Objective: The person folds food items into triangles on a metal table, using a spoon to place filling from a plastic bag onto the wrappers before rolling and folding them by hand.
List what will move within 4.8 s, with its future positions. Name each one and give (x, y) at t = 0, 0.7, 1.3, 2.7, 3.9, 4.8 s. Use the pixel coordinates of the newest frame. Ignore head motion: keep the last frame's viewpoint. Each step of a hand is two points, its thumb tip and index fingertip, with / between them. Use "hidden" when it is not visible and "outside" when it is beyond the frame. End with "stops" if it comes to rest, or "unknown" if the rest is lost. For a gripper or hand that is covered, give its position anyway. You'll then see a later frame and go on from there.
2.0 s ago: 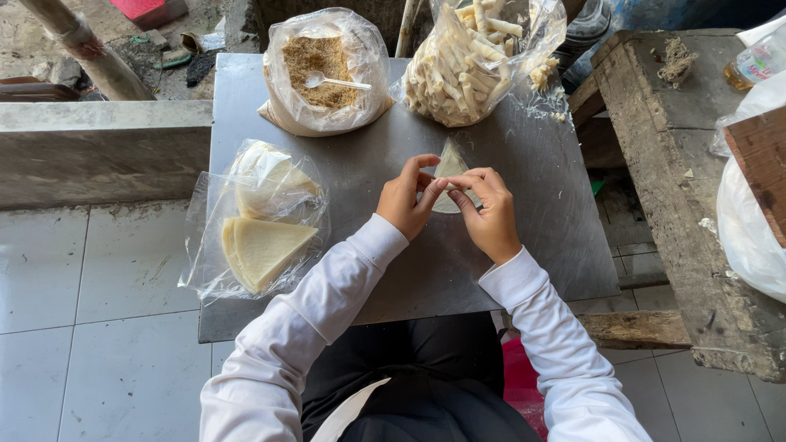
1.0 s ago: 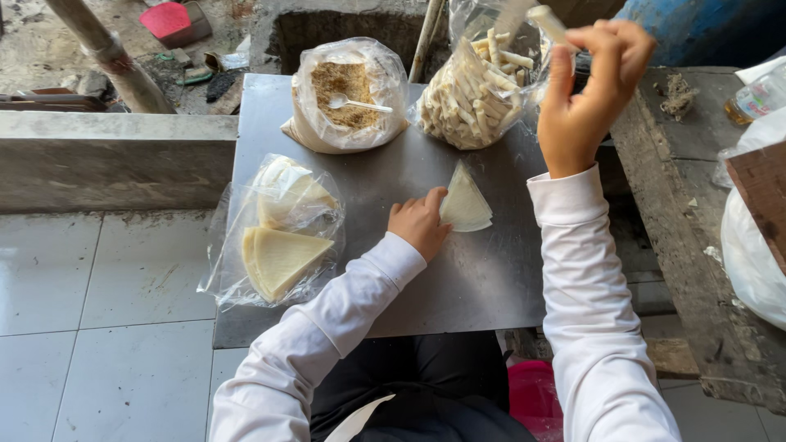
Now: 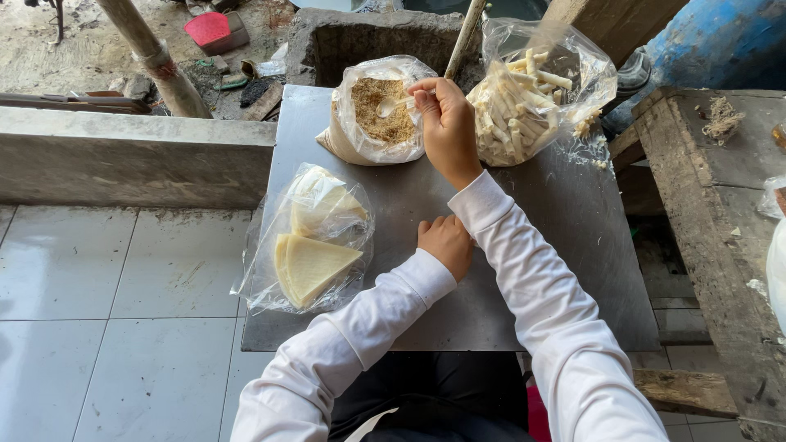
small clear plastic spoon: (400, 104) (402, 105) (525, 195) (510, 179) (377, 116) (377, 116)
triangular pastry wrapper: (502, 232) (502, 232) (502, 232) (502, 232) (515, 222) (507, 222)
left hand: (470, 241)/(463, 232) (467, 245)/(464, 234) (466, 237)/(467, 206) (471, 235)/(474, 196) (483, 233)/(489, 202) (481, 244)/(495, 216)
right hand: (418, 89)/(413, 92) (442, 96)/(430, 97) (569, 193)/(558, 191) (567, 186)/(554, 180) (512, 243)/(521, 240) (518, 241)/(522, 238)

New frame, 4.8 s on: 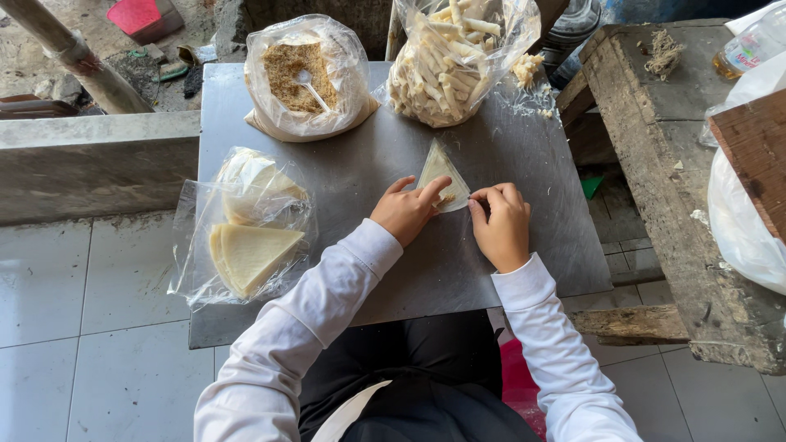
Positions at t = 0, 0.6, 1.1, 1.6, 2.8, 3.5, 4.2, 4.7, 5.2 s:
triangular pastry wrapper: (443, 182) (438, 175) (440, 177) (438, 175) (439, 171) (437, 167) stops
left hand: (436, 210)/(445, 179) (437, 209)/(450, 180) (435, 201)/(443, 178) (428, 181)/(436, 156) (431, 179)/(439, 157) (433, 168)/(434, 148) (426, 173)/(431, 151) (427, 173)/(429, 151) (429, 167)/(431, 145)
right hand: (471, 202)/(474, 199) (449, 194)/(452, 189) (445, 214)/(445, 198) (439, 189)/(448, 180) (449, 182)/(446, 178) (445, 175)/(446, 170) (443, 178)/(446, 167) (442, 174)/(448, 166) (443, 166)/(447, 161)

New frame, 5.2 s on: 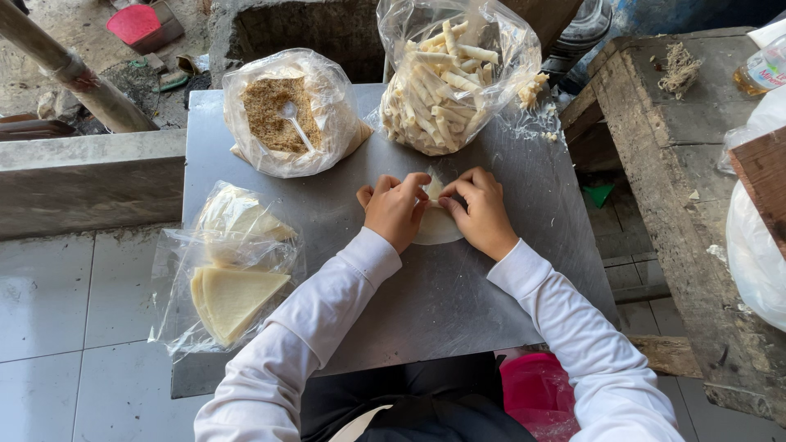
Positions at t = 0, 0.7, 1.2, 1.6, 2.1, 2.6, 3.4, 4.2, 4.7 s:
small clear plastic spoon: (296, 124) (296, 124) (296, 124) (296, 124) (296, 124) (301, 131) (312, 122) (313, 123) (295, 111)
triangular pastry wrapper: (434, 196) (428, 183) (432, 179) (442, 168) (461, 64) hidden hidden hidden hidden
left hand: (425, 202)/(427, 181) (424, 199)/(417, 157) (425, 212)/(413, 164) (419, 238)/(405, 192) (416, 242)/(411, 207) (415, 246)/(413, 250) (405, 240)/(398, 213) (413, 238)/(412, 237) (416, 240)/(414, 227)
right hand: (440, 201)/(445, 196) (458, 190)/(439, 182) (449, 188)/(451, 172) (461, 171)/(465, 168) (482, 73)/(500, 63) (293, 168)/(299, 148) (310, 112)/(319, 108) (312, 150)/(319, 140) (272, 112)/(274, 108)

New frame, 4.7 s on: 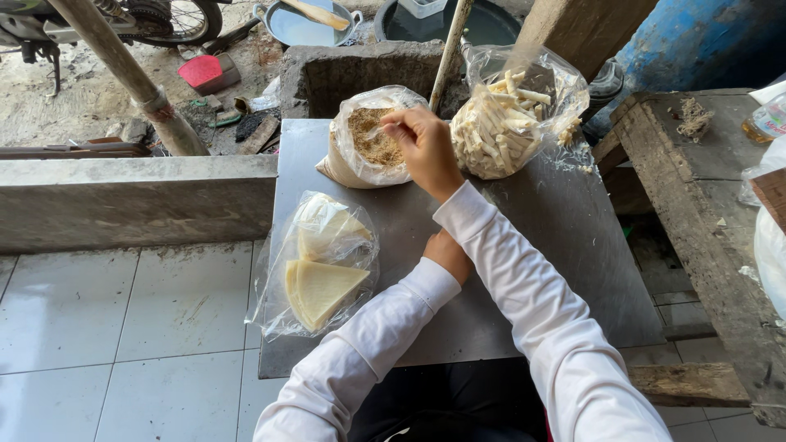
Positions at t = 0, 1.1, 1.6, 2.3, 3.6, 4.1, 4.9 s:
small clear plastic spoon: (378, 130) (408, 137) (506, 195) (495, 242) (381, 144) stops
left hand: (474, 248)/(473, 236) (466, 240)/(456, 217) (466, 247)/(460, 212) (464, 243)/(460, 211) (466, 243)/(468, 209) (477, 248)/(474, 210) (476, 248)/(479, 212)
right hand: (384, 124)/(385, 121) (451, 132)/(437, 132) (558, 194)/(545, 193) (540, 236)/(529, 235) (521, 204)/(524, 193) (508, 251)/(513, 250) (504, 244)/(510, 246)

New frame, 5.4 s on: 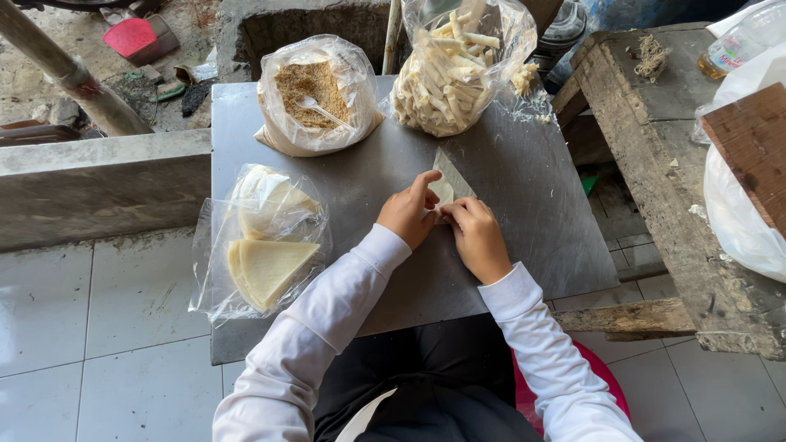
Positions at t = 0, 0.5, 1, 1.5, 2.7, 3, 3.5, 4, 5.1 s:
left hand: (432, 214)/(437, 175) (432, 208)/(442, 187) (433, 203)/(429, 172) (437, 202)/(425, 179) (432, 188)/(424, 167) (434, 188)/(422, 167) (433, 193)/(428, 176) (427, 186)/(431, 172) (434, 194)/(417, 164)
right hand: (448, 217)/(444, 209) (444, 224)/(446, 211) (444, 205)/(451, 197) (446, 200)/(453, 195) (444, 192)/(450, 187) (445, 192)/(450, 185) (445, 190)/(448, 184) (444, 191)/(447, 185) (487, 91)/(497, 91)

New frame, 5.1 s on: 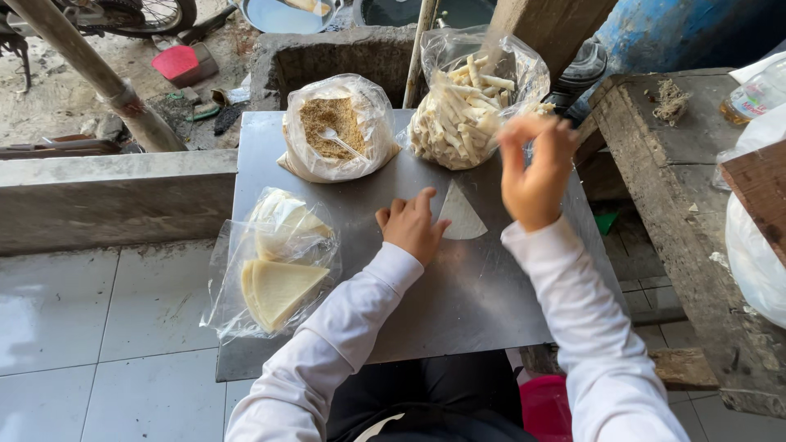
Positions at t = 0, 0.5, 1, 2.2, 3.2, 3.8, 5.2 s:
small clear plastic spoon: (341, 142) (341, 142) (341, 138) (362, 120) (399, 124) (486, 210) (414, 147)
left hand: (446, 224)/(431, 193) (438, 230)/(441, 221) (446, 229)/(445, 215) (444, 235)/(446, 226) (452, 233)/(440, 210) (432, 223)/(436, 192) (436, 225)/(444, 194)
right hand: (504, 133)/(513, 133) (355, 164)/(366, 143) (358, 161)/(360, 149) (360, 114)/(360, 113) (443, 120)/(427, 120) (528, 203)/(516, 204) (468, 151)/(454, 146)

